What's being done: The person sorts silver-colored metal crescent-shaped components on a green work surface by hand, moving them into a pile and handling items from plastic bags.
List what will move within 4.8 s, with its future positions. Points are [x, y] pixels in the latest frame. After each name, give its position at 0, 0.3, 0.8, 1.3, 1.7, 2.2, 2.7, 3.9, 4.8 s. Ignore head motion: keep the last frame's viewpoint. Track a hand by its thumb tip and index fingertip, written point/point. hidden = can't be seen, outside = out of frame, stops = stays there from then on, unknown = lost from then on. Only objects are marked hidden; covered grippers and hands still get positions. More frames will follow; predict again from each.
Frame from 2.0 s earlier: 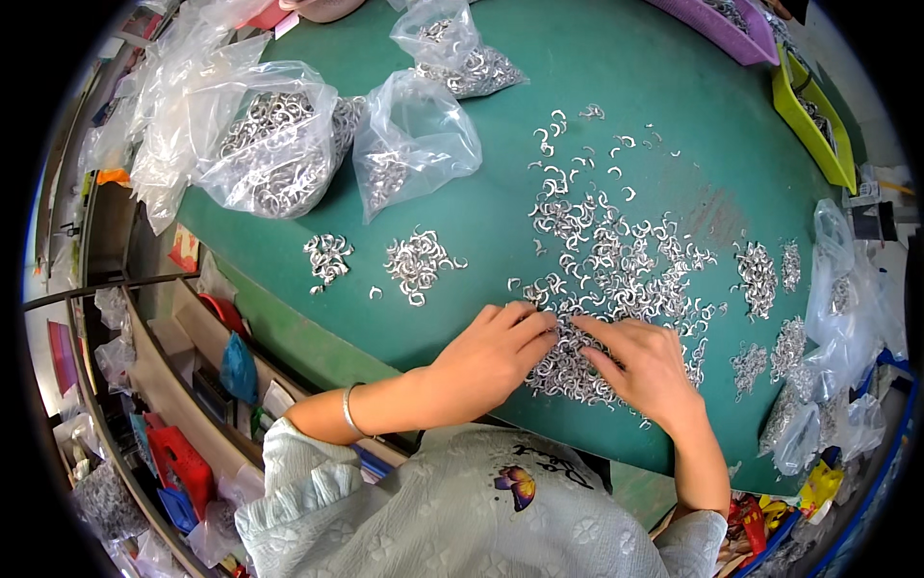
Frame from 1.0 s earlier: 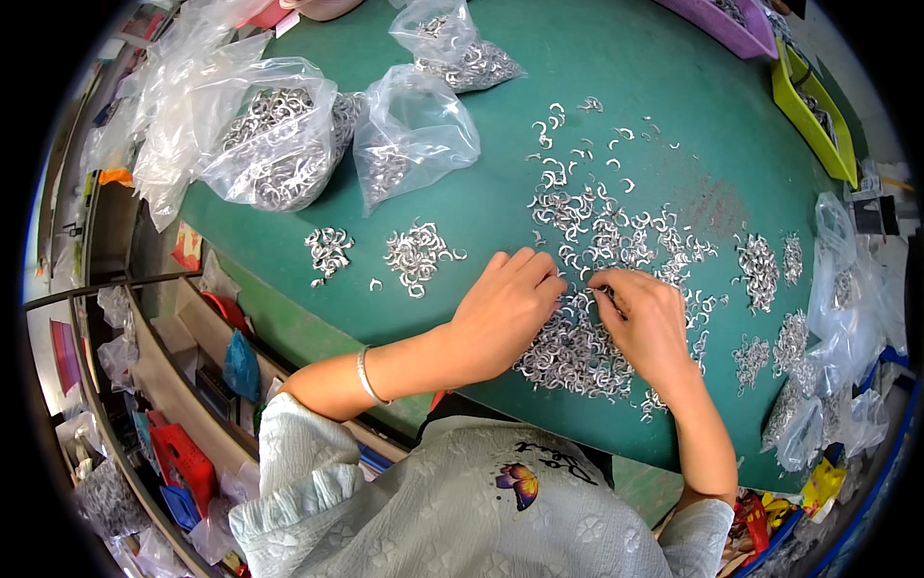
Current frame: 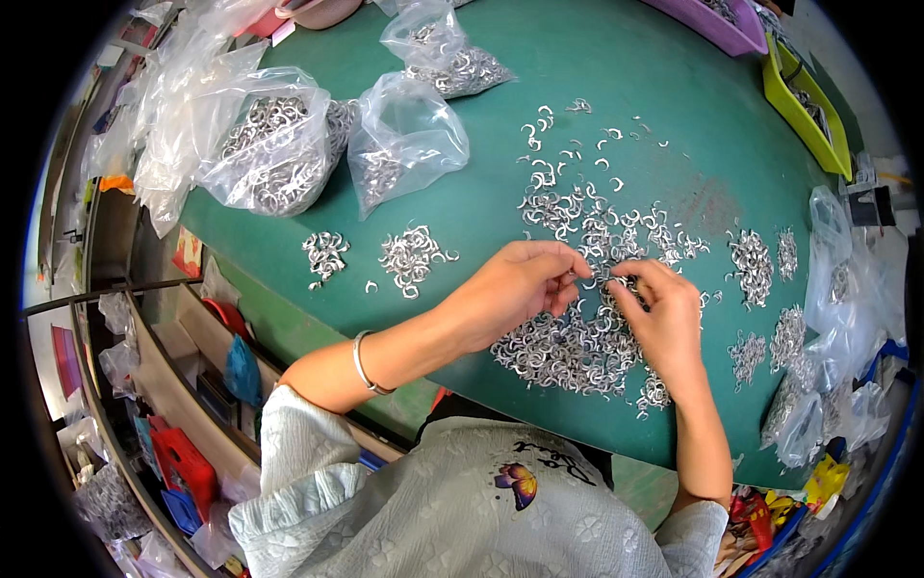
left hand: [570, 261]/[584, 281] [563, 275]/[572, 296] [596, 287]/[606, 273] [595, 279]/[595, 268] [553, 273]/[555, 270] [538, 351]/[566, 353] [562, 376]/[580, 389] [544, 314]/[543, 303] [547, 306]/[547, 295]
right hand: [613, 288]/[620, 274] [611, 280]/[620, 279] [641, 285]/[645, 285] [644, 292]/[644, 288] [623, 307]/[621, 292] [598, 342]/[599, 328] [557, 454]/[542, 440] [606, 316]/[602, 300] [608, 321]/[602, 315]

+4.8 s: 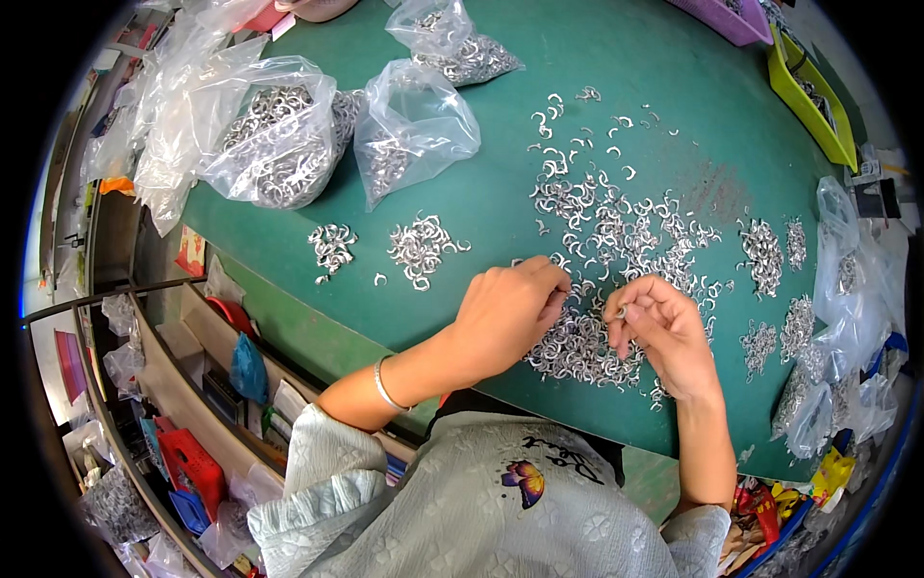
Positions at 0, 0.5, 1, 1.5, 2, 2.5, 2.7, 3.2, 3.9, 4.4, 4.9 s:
small handful of silver metal crescents: hidden hidden hidden hidden hidden hidden hidden [502, 288] [462, 298] [518, 331] hidden
left hand: [560, 296]/[561, 285] [527, 257]/[542, 254] [525, 289]/[539, 276] [544, 327]/[570, 346] [520, 298]/[523, 280] [529, 295]/[528, 275] [528, 292]/[524, 275] [500, 267]/[515, 267] [492, 309]/[496, 284] [528, 349]/[526, 309] [543, 367]/[544, 337]
right hand: [623, 311]/[617, 305] [577, 306]/[573, 292] [595, 312]/[592, 309] [543, 408]/[526, 393] [552, 313]/[544, 262] [572, 366]/[566, 327] [557, 386]/[541, 348] [603, 354]/[605, 337] [613, 359]/[616, 343] [640, 354]/[647, 344] [590, 369]/[608, 312]

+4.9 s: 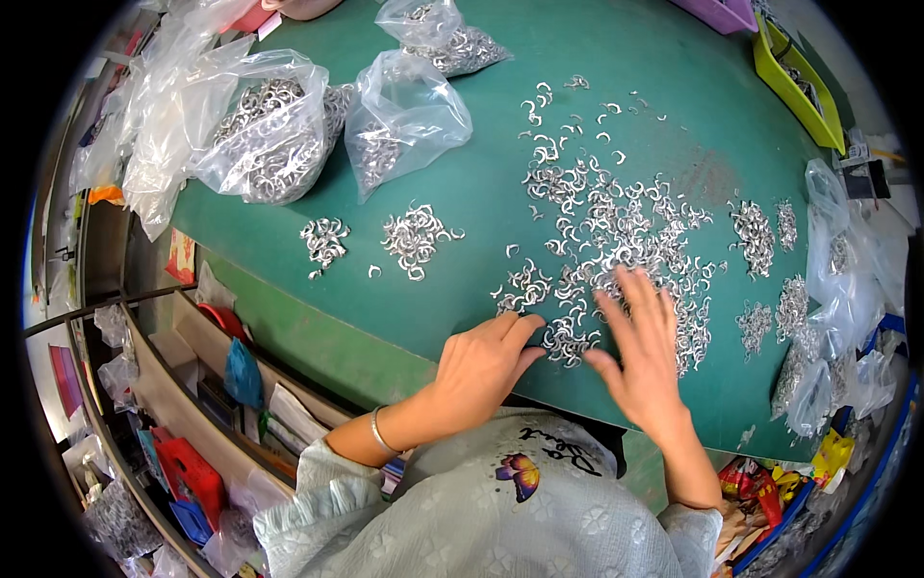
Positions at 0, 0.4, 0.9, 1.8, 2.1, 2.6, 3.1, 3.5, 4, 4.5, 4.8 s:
small handful of silver metal crescents: hidden hidden hidden hidden hidden hidden hidden [573, 345] [580, 349] [559, 323] [540, 308]
left hand: [541, 354]/[541, 324] [538, 339]/[541, 319] [569, 344]/[578, 327] [583, 342]/[591, 323] [589, 347]/[595, 329] [585, 348]/[593, 329] [589, 347]/[596, 327] [606, 353]/[605, 353] [614, 367]/[612, 366] [549, 315]/[541, 331] [541, 277]/[530, 309]
right hand: [588, 354]/[603, 296] [620, 377]/[623, 361] [635, 325]/[646, 313] [629, 312]/[636, 305] [638, 314]/[646, 309] [649, 314]/[659, 306] [633, 324]/[641, 318] [617, 353]/[624, 342] [620, 368]/[629, 352] [623, 261]/[636, 207] [604, 344]/[601, 287]

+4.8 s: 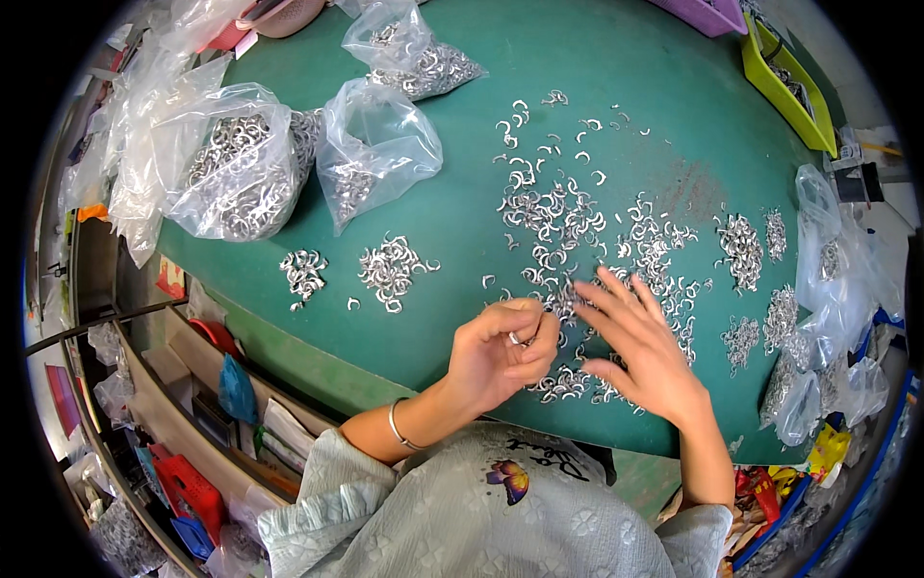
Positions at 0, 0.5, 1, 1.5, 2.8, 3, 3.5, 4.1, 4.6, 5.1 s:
large pile of silver metal crescents: [599, 289] [603, 301] [602, 297] [608, 299] [589, 317] [593, 338] stops
small handful of silver metal crescents: [517, 340] [533, 349] hidden hidden [488, 344] [471, 335] hidden hidden hidden [546, 260]
left hand: [518, 309]/[507, 340] [537, 309]/[538, 345] [555, 314]/[582, 298] [545, 327]/[574, 303] [508, 323]/[532, 295] [485, 314]/[506, 291] [478, 156]/[499, 144] [450, 150]/[472, 137] [459, 148]/[482, 135] [565, 211]/[590, 239]
right hand: [585, 368]/[582, 311] [649, 301]/[647, 286] [613, 272]/[618, 265] [628, 266]/[648, 215] [522, 240]/[498, 190] [536, 325]/[515, 284] [566, 118]/[569, 80] [499, 184]/[482, 149] [581, 236]/[580, 214] [595, 253]/[605, 237]

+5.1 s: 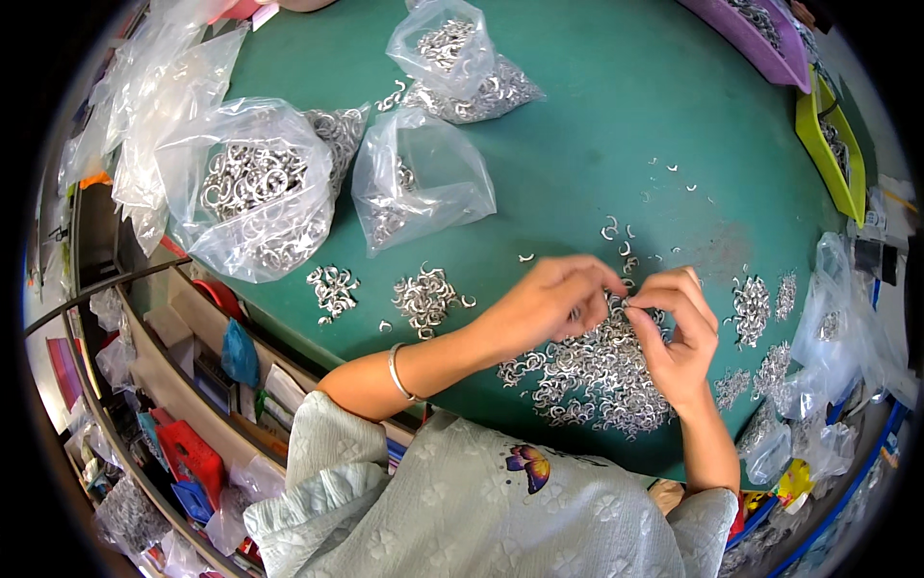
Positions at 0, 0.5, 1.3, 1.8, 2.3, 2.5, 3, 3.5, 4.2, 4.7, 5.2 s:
large pile of silver metal crescents: [599, 373] [599, 373] [611, 359] [599, 347] [593, 345] [592, 343] [597, 338] [600, 349] [603, 347] [607, 348] [599, 351]
small handful of silver metal crescents: [576, 312] [567, 303] [531, 257] hidden hidden hidden hidden hidden hidden hidden hidden
left hand: [602, 270]/[619, 297] [592, 270]/[614, 277] [544, 222]/[570, 213] [572, 397]/[580, 396] [534, 396]/[540, 369] [540, 389]/[545, 365] [550, 395]/[556, 375] [553, 402]/[559, 384] [559, 408]/[567, 379] [549, 403]/[558, 381] [556, 409]/[564, 398]
right hand: [622, 315]/[635, 304] [649, 195]/[659, 155] [577, 412]/[575, 364] [620, 418]/[647, 372] [586, 410]/[652, 362] [594, 387]/[636, 352] [638, 371]/[650, 366] [616, 409]/[609, 397] [644, 392]/[681, 365] [552, 395]/[562, 361] [640, 372]/[646, 375]

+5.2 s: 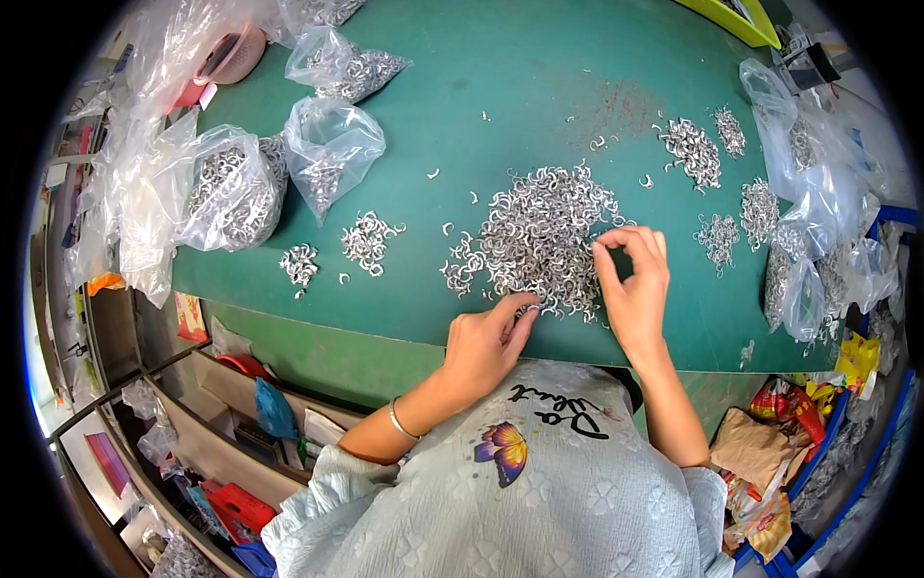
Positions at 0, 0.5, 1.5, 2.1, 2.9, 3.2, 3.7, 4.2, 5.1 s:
small handful of silver metal crescents: hidden [525, 340] [528, 344] [519, 351] [532, 369] [532, 368] stops
left hand: [530, 315]/[534, 301] [544, 302]/[573, 302] [544, 320]/[569, 313] [540, 326]/[564, 327] [555, 346]/[577, 342] stops
right hand: [597, 246]/[604, 245] [579, 286]/[590, 284] [642, 251]/[641, 243] [577, 275]/[573, 259] [600, 274]/[609, 260] [658, 235]/[650, 221] [657, 271]/[651, 260] [616, 279]/[626, 262] [631, 276]/[636, 219]

